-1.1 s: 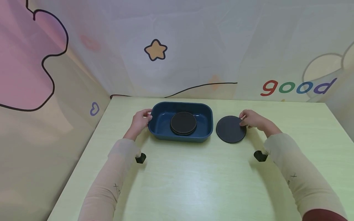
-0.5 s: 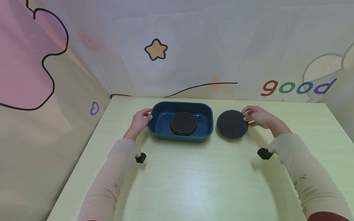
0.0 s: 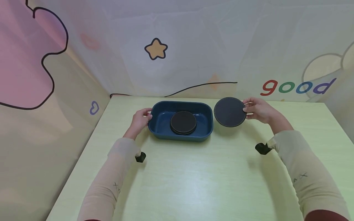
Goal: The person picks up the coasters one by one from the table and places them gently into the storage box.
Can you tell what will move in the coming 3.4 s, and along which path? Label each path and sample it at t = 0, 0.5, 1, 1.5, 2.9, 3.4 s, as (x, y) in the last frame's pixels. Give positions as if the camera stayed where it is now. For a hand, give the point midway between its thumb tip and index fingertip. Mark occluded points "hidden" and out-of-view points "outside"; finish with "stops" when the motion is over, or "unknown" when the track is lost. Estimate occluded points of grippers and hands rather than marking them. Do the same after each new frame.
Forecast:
round black coaster: (230, 112) (214, 109) (200, 112) (190, 114) (183, 120) (183, 120)
right hand: (239, 107) (225, 105) (211, 106) (202, 108) (194, 114) (195, 113)

